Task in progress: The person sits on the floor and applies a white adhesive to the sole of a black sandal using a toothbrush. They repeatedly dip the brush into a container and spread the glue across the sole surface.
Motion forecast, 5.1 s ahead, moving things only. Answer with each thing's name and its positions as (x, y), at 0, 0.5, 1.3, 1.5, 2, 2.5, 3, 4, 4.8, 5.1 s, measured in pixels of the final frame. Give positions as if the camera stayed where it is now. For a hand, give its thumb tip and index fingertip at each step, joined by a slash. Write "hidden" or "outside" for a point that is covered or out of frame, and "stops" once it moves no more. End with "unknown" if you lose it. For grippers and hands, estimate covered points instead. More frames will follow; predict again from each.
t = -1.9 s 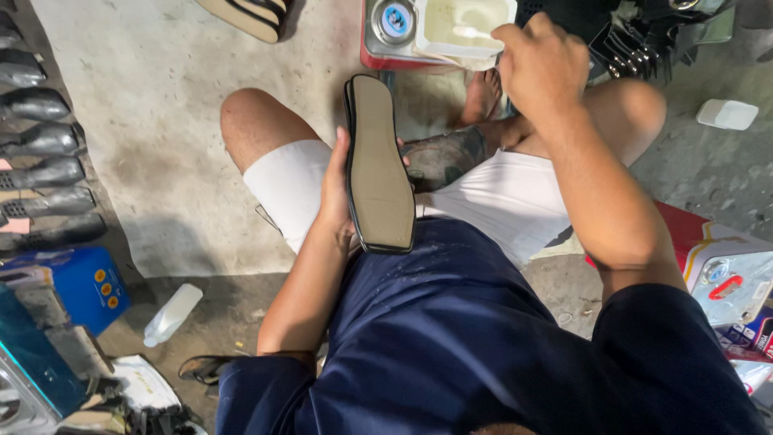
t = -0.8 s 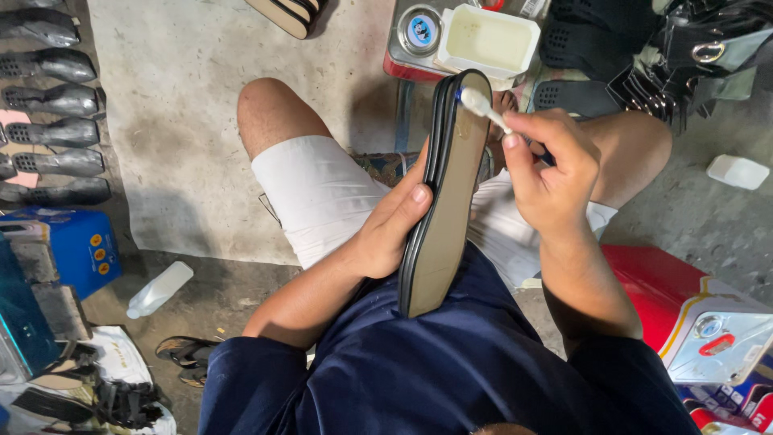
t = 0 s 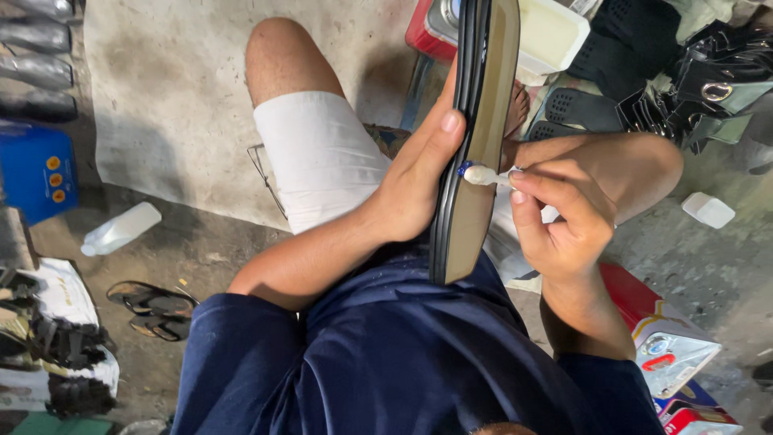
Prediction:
stack of tan sandal soles with black edges: (476, 133) (452, 124) (422, 122) (430, 113) (468, 128) (457, 134) (458, 151) (468, 55) (512, 128) (513, 126)
white toothbrush with blue bristles: (510, 179) (482, 213) (602, 57) (574, 116) (498, 164) (478, 203) (491, 214) (597, 160) (563, 158) (567, 158)
left hand: (454, 116)/(467, 55) (425, 80)/(440, 35) (389, 88)/(449, 108) (397, 81)/(458, 99) (446, 105)/(467, 61) (430, 93)/(484, 128) (438, 91)/(487, 130) (481, 116)/(446, 59) (498, 190)/(488, 99) (505, 199)/(488, 113)
right hand: (518, 181)/(520, 176) (490, 208)/(492, 203) (615, 84)/(610, 71) (585, 128)/(583, 118) (505, 165)/(507, 156) (487, 201)/(487, 195) (501, 213)/(502, 204) (562, 162)/(590, 133) (560, 164)/(573, 152) (577, 156)/(588, 145)

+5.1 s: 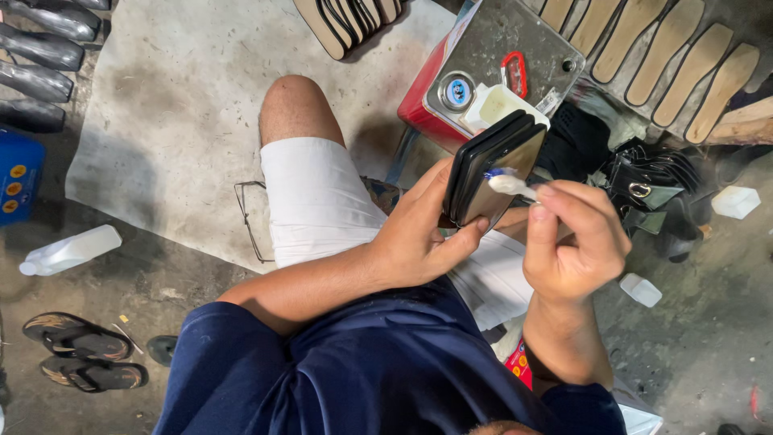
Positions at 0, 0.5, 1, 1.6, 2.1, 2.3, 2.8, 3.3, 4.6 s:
stack of tan sandal soles with black edges: (495, 167) (492, 175) (425, 177) (416, 175) (458, 196) (465, 200) (465, 199) (467, 198) (439, 156)
white toothbrush with blue bristles: (534, 196) (528, 200) (579, 135) (569, 180) (526, 181) (544, 161) (517, 188) (517, 190) (464, 237)
left hand: (484, 226)/(478, 153) (483, 233)/(473, 154) (386, 124)/(450, 147) (376, 130)/(444, 155) (443, 176)/(468, 197) (452, 191)/(479, 182) (456, 182)/(486, 171) (451, 175)/(487, 188) (405, 100)/(438, 83)
right hand: (541, 195)/(550, 187) (536, 200)/(541, 194) (580, 144)/(582, 132) (564, 172)/(561, 166) (533, 186)/(536, 175) (541, 171)/(548, 160) (519, 190)/(526, 184) (520, 191)/(527, 183) (467, 234)/(469, 228)

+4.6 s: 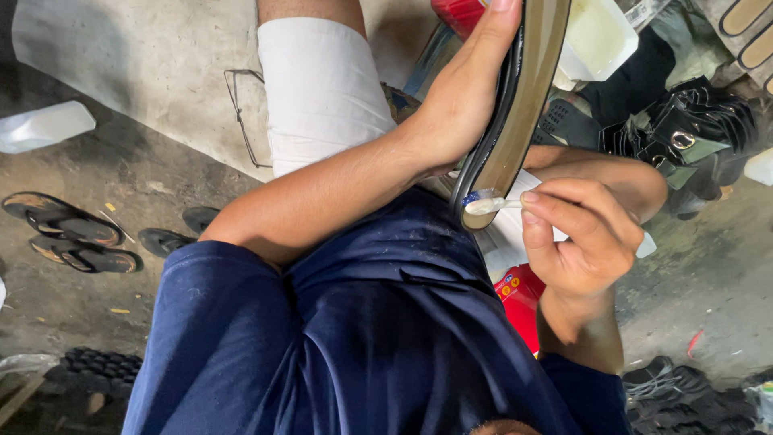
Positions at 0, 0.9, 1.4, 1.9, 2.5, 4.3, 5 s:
stack of tan sandal soles with black edges: (517, 91) (528, 111) (508, 112) (501, 76) (501, 81) (453, 10) (590, 27)
white toothbrush with blue bristles: (522, 204) (520, 198) (561, 206) (519, 238) (521, 200) (724, 107) (667, 148)
white rectangular plastic glue tub: (594, 36) (594, 36) (594, 36) (594, 36) (594, 36) (594, 36) (609, 93)
left hand: outside (528, 30)/(561, 95) (499, 24)/(546, 100) outside/(540, 53) (474, 41)/(519, 88) outside/(485, 9) (610, 53)/(602, 13)
right hand: (526, 201)/(532, 195) (528, 192)/(527, 185) (564, 198)/(565, 189) (529, 235)/(532, 222) (540, 206)/(551, 191) (688, 85)/(745, 72) (633, 136)/(668, 125)

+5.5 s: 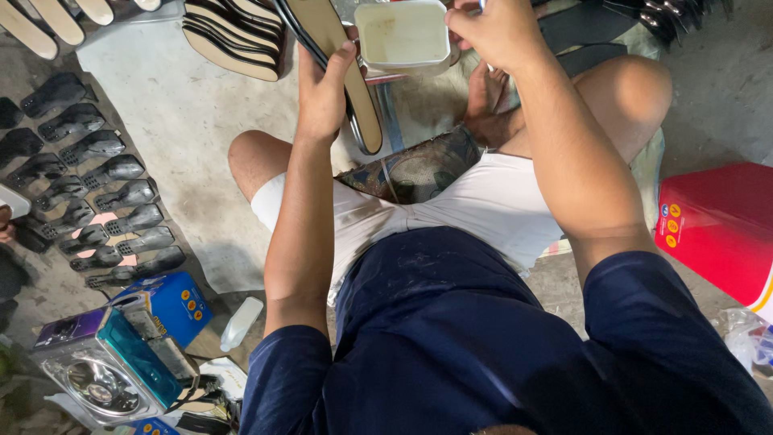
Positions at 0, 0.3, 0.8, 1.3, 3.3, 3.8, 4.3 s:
stack of tan sandal soles with black edges: (338, 54) (342, 54) (303, 31) hidden hidden hidden hidden
white toothbrush with blue bristles: (486, 18) (482, 11) outside outside hidden hidden (434, 84)
white rectangular plastic glue tub: (403, 34) (404, 35) (400, 36) (403, 35) (376, 18) (390, 37) (374, 39)
left hand: (348, 41)/(337, 18) (346, 37)/(340, 21) (306, 21)/(299, 5) unknown
right hand: (446, 15)/(451, 8) (447, 11)/(450, 4) (439, 14)/outside (456, 29)/outside unknown

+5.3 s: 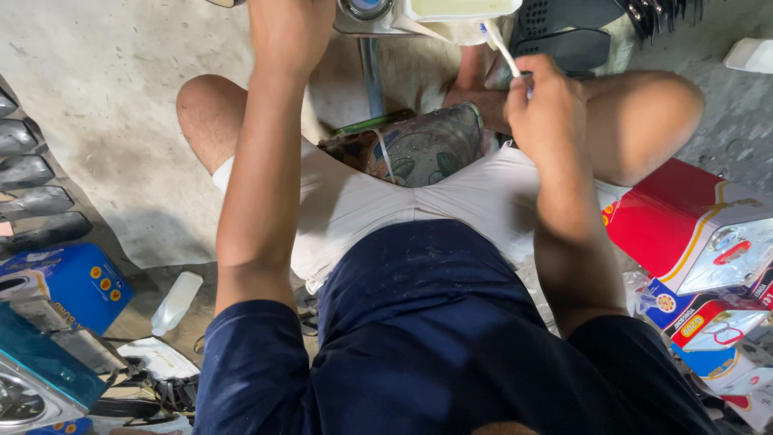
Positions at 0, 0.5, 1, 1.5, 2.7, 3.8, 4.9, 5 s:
stack of tan sandal soles with black edges: hidden hidden (306, 14) (366, 140) (434, 239) (423, 240) (388, 206) (384, 203)
white toothbrush with blue bristles: (510, 60) (478, 58) (440, 101) (525, 5) (522, 146) (484, 205) (457, 237) (454, 251)
right hand: (516, 79)/(518, 65) (484, 83)/(484, 71) (453, 115)/(450, 97) (548, 26)/(536, 6) (524, 156)/(530, 141) (496, 202)/(497, 196) (459, 239)/(460, 234) (455, 248)/(456, 242)

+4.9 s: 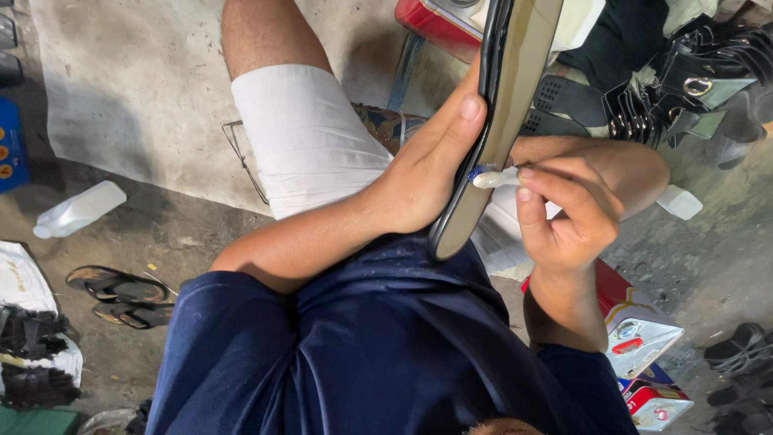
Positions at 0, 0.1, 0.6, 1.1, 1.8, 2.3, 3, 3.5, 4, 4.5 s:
stack of tan sandal soles with black edges: (501, 109) (498, 105) (477, 94) (500, 160) (489, 100) (517, 126) (512, 134) (442, 148) (443, 118) (514, 144)
white toothbrush with blue bristles: (522, 176) (515, 187) (493, 203) (684, 144) (576, 141) (563, 140) (555, 145) (603, 45) (622, 102) (599, 87)
left hand: (474, 105)/(491, 50) (476, 90)/(487, 36) (460, 55)/outside (472, 113)/(520, 160) (485, 145)/(484, 72) (504, 183)/(512, 92) (497, 179)/(504, 101) (421, 76)/(476, 101) (420, 56)/(479, 85) (500, 134)/(527, 77)
right hand: (521, 180)/(529, 173) (517, 185)/(523, 178) (504, 200)/(504, 194) (614, 152)/(612, 119) (577, 150)/(599, 137) (568, 145)/(579, 133) (572, 149)/(580, 142) (614, 60)/(610, 43) (627, 112)/(627, 97) (598, 101)/(606, 81)

